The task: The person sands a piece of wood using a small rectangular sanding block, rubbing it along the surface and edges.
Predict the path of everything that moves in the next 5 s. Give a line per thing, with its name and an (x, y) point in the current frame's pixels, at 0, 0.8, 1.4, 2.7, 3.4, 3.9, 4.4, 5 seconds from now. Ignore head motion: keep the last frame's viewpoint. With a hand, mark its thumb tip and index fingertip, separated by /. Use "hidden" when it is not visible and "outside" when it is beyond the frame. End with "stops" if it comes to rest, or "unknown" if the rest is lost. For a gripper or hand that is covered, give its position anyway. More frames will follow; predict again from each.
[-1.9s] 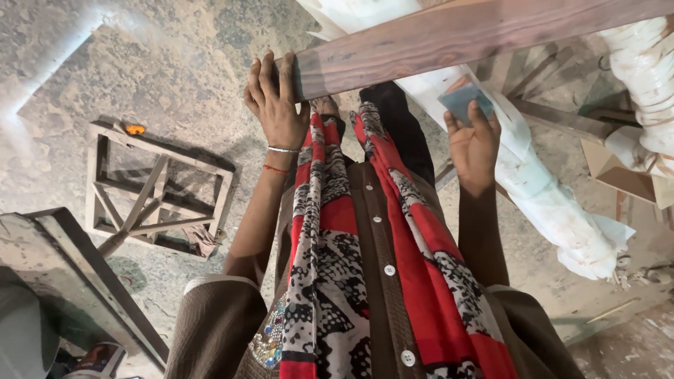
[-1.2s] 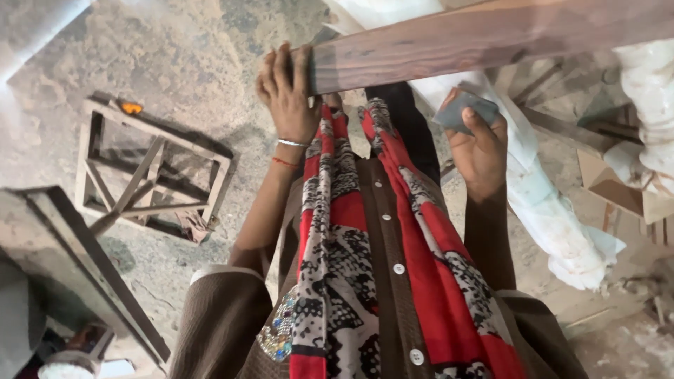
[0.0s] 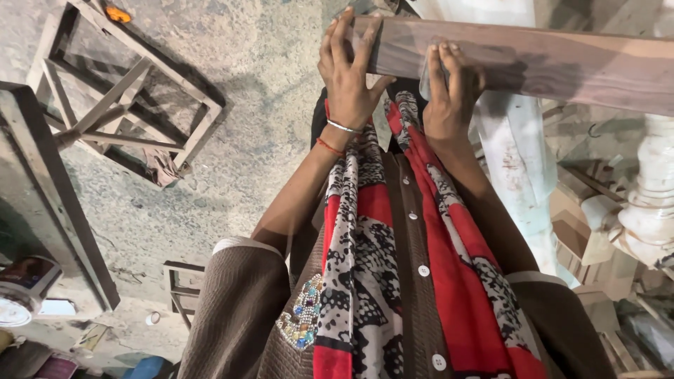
long wooden plank: (521, 61) (535, 60) (545, 60) (569, 66) (563, 67) (555, 68) (546, 70) (584, 73)
small grey rectangular sanding block: (429, 76) (444, 77) (476, 73) (510, 56) (494, 60) (479, 63) (445, 50) (536, 57)
dark sandpaper piece: (356, 44) (368, 43) (364, 43) (367, 46) (370, 46) stops
right hand: (439, 72)/(434, 44) (455, 77)/(448, 51) (486, 79)/(485, 44) (507, 73)/(513, 47) (491, 66)/(493, 56) (481, 68)/(480, 49) (449, 66)/(448, 42) (531, 59)/(528, 46)

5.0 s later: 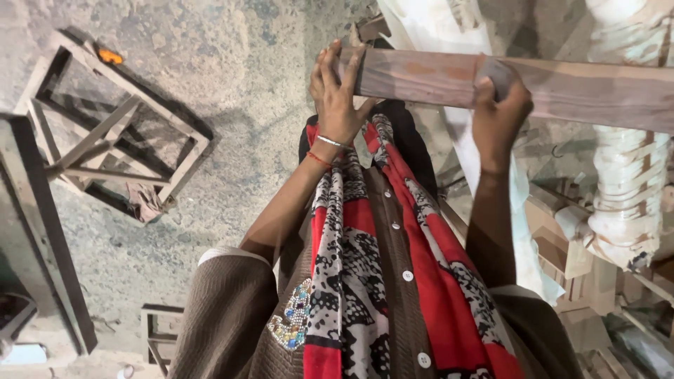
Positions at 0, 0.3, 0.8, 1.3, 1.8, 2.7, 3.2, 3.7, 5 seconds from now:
long wooden plank: (532, 88) (566, 82) (563, 60) (571, 59) (571, 97) (489, 97) (487, 94) (496, 95) (501, 98)
small grey rectangular sanding block: (493, 77) (492, 111) (479, 94) (465, 92) (443, 103) (413, 110) (368, 95) (382, 98) (375, 90)
dark sandpaper piece: (356, 72) (352, 69) (341, 77) (336, 74) (349, 92) hidden hidden hidden hidden
left hand: (376, 103)/(362, 48) (370, 96)/(360, 53) (360, 96)/(345, 54) (362, 88)/(335, 44) (344, 89)/(346, 67) (364, 94)/(347, 59) (362, 88)/(344, 52) (364, 87)/(345, 50) (348, 83)/(344, 56)
right hand: (489, 79)/(485, 68) (485, 110)/(489, 102) (475, 96)/(476, 84) (458, 94)/(456, 83) (438, 105)/(435, 96) (407, 111)/(400, 93) (383, 96)/(363, 72) (391, 95)/(377, 75) (387, 88)/(362, 75)

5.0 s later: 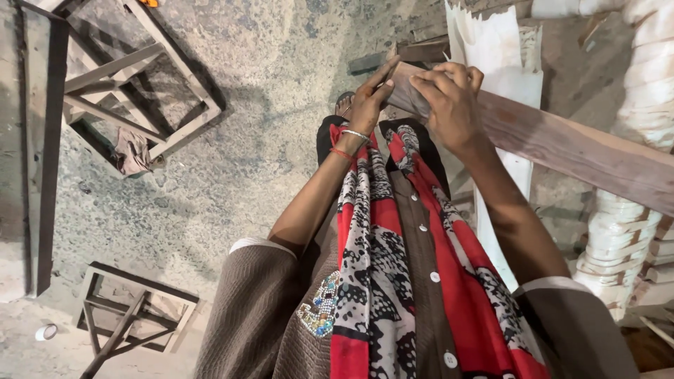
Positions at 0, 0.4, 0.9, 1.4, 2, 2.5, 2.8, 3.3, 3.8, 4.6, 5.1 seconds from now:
long wooden plank: (537, 135) (540, 135) (545, 136) (539, 135) (548, 132) (539, 107) (541, 110) (558, 109) (546, 95) stops
small grey rectangular sanding block: (422, 98) (425, 98) (469, 103) (491, 146) (482, 161) (520, 171) (559, 160) (571, 138) (523, 121) stops
dark sandpaper piece: hidden hidden hidden hidden (410, 92) (458, 85) (490, 88) (499, 98) (508, 91) (509, 86) (512, 85)
left hand: (392, 84)/(395, 58) (392, 83)/(393, 57) (388, 83)/(389, 57) (397, 81)/(388, 59) (420, 88)/(423, 57) (460, 108)/(476, 72) (494, 116)/(508, 67) (522, 83)/(516, 69) (535, 76)/(525, 66) stops
right hand: (434, 99)/(414, 80) (442, 103)/(421, 89) (483, 112)/(458, 89) (490, 151)/(490, 135) (479, 166)/(484, 150) (518, 173)/(520, 161) (557, 159)/(564, 142) (574, 145)/(581, 116) (528, 127)/(537, 101) (522, 131)/(529, 105) (525, 128)/(528, 103)

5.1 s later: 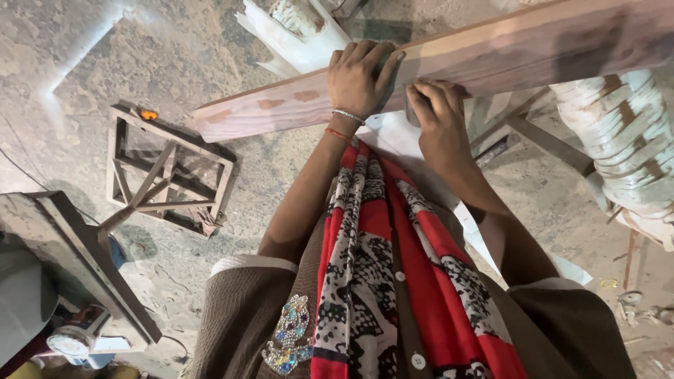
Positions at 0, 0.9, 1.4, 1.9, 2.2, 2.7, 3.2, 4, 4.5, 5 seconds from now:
long wooden plank: (432, 65) (438, 73) (440, 70) (446, 69) (445, 66) (445, 66) (443, 70) (454, 64) (458, 70) (463, 71)
small grey rectangular sanding block: (413, 105) (456, 98) (452, 96) (464, 101) (443, 105) (429, 105) (437, 107) (438, 104) (487, 83) (490, 90)
right hand: (424, 110)/(410, 85) (468, 99)/(453, 76) (463, 103)/(452, 81) (475, 102)/(463, 80) (446, 104)/(440, 86) (441, 107)/(430, 83) (448, 110)/(436, 87) (443, 113)/(439, 80) (500, 89)/(491, 63) (499, 96)/(492, 78)

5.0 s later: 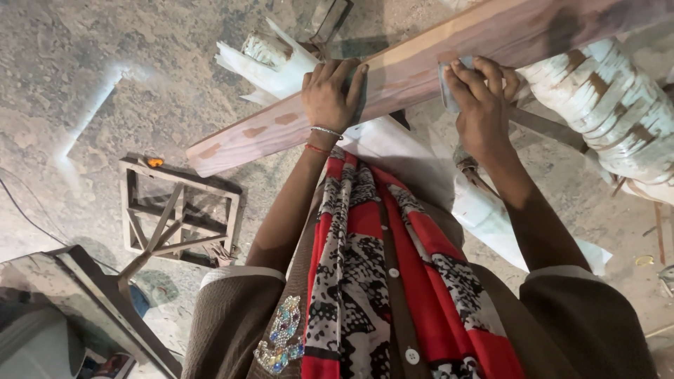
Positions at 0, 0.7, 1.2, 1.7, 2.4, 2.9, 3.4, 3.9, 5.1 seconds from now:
long wooden plank: (421, 72) (417, 73) (425, 67) (430, 69) (450, 62) (444, 60) (453, 56) (406, 67) (364, 76)
small grey rectangular sanding block: (451, 84) (441, 69) (474, 74) (537, 117) (526, 119) (522, 115) (523, 122) (526, 128) hidden
dark sandpaper piece: (357, 93) (359, 93) (358, 95) (362, 92) (367, 97) (368, 98) (422, 63) (483, 25) (466, 52)
left hand: (363, 69)/(358, 64) (365, 69)/(358, 62) (364, 68)/(359, 63) (367, 67)/(361, 62) (366, 71)/(368, 60) (369, 72)/(367, 59) (432, 79)/(425, 26) (493, 51)/outside (485, 60)/(461, 37)
right hand: (460, 88)/(450, 73) (452, 86)/(447, 65) (471, 82)/(465, 60) (548, 116)/(551, 108) (532, 118)/(530, 107) (529, 115)/(526, 105) (530, 123)/(525, 115) (534, 128)/(531, 119) (569, 83)/(564, 86)

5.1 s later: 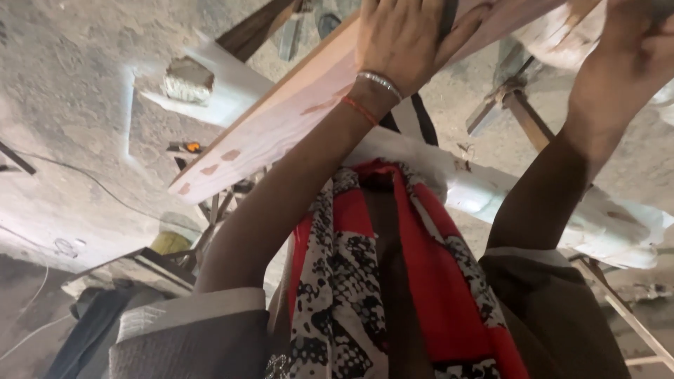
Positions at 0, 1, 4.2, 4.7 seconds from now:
long wooden plank: (326, 84) (318, 91) (339, 65) (342, 68)
dark sandpaper piece: (449, 16) (452, 15) outside outside
left hand: (476, 23)/outside (460, 16)/outside outside outside
right hand: (620, 17)/(613, 21) (543, 45)/outside unknown

